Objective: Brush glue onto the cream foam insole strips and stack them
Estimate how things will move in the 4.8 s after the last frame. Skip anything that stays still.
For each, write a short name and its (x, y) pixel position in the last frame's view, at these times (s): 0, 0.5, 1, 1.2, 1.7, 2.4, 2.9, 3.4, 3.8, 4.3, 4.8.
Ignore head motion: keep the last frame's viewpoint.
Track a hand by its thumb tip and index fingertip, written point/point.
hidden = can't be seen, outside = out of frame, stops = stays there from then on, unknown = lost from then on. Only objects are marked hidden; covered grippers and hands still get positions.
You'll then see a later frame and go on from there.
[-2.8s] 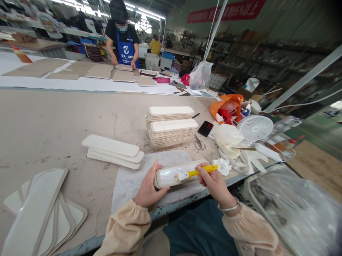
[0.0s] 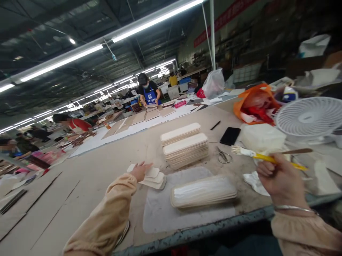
yellow-handled glue brush: (266, 158) (256, 160) (258, 160) (256, 160) (255, 159) (233, 170) (233, 171) (229, 173) (229, 173) (207, 185) (236, 177)
cream foam insole strip: (149, 171) (146, 170) (148, 171) (148, 171) (138, 168) (201, 185) (200, 188) (199, 190) (198, 191) (194, 191) (199, 190)
left hand: (142, 174)/(153, 164) (142, 175)/(152, 170) (143, 175)/(149, 173) (144, 175)/(149, 174) (141, 166)/(144, 166) (194, 180)/(197, 177) (176, 189)/(175, 186) (175, 190)/(174, 187) (176, 189)/(174, 186) (177, 188)/(176, 186) (177, 188)/(177, 187)
right hand: (268, 156)/(274, 161) (264, 156)/(266, 160) (263, 158)/(268, 161) (262, 158)/(269, 161) (261, 158)/(259, 157) (224, 176)/(234, 175) (224, 175)/(230, 175) (222, 177)/(226, 176) (225, 178)/(226, 175) (206, 196)/(207, 196) (229, 182)/(231, 180)

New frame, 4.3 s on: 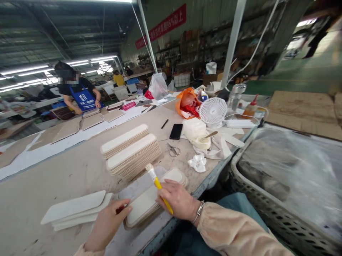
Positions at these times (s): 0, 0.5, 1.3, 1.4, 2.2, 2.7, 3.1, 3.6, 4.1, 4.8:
yellow-handled glue brush: (159, 188) (182, 167) (184, 157) (184, 156) (184, 154) (183, 154) (173, 148) (158, 131) (153, 127) (154, 190)
cream foam insole strip: (150, 199) (154, 195) (155, 186) (155, 186) (151, 191) (151, 188) (141, 181) (128, 154) (129, 150) (127, 152)
beige insole backing board: hidden hidden (155, 189) (155, 189) (152, 193) (150, 191) (140, 184) (126, 156) (128, 152) hidden
left hand: (130, 206)/(130, 203) (130, 206)/(131, 203) (126, 197)/(131, 192) (121, 195)/(131, 191) (124, 209)/(127, 199) (121, 210)/(124, 200) (109, 206)/(113, 192) (101, 169)/(95, 162) (109, 161)/(98, 154) (135, 231)/(123, 202)
right hand: (159, 199)/(160, 199) (178, 175)/(179, 172) (178, 164)/(187, 159) (179, 163)/(188, 157) (177, 162)/(186, 158) (175, 162)/(184, 157) (164, 156)/(175, 150) (148, 136)/(157, 131) (147, 133)/(151, 129) (155, 186)/(154, 190)

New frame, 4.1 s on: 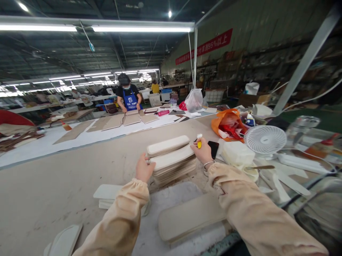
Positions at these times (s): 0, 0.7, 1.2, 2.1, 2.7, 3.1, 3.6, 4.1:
yellow-handled glue brush: (199, 142) (203, 211) (185, 214) (188, 220) (232, 205) (196, 220) (225, 204) (186, 227)
left hand: (155, 163)/(146, 153) (173, 245)/(162, 207) (171, 239)/(159, 206) stops
right hand: (192, 146)/(196, 143) (206, 206)/(201, 210) (183, 208)/(183, 217) (188, 213)/(187, 220) (228, 203)/(227, 206) (197, 219)/(193, 220) (223, 202)/(219, 202) (187, 226)/(184, 229)

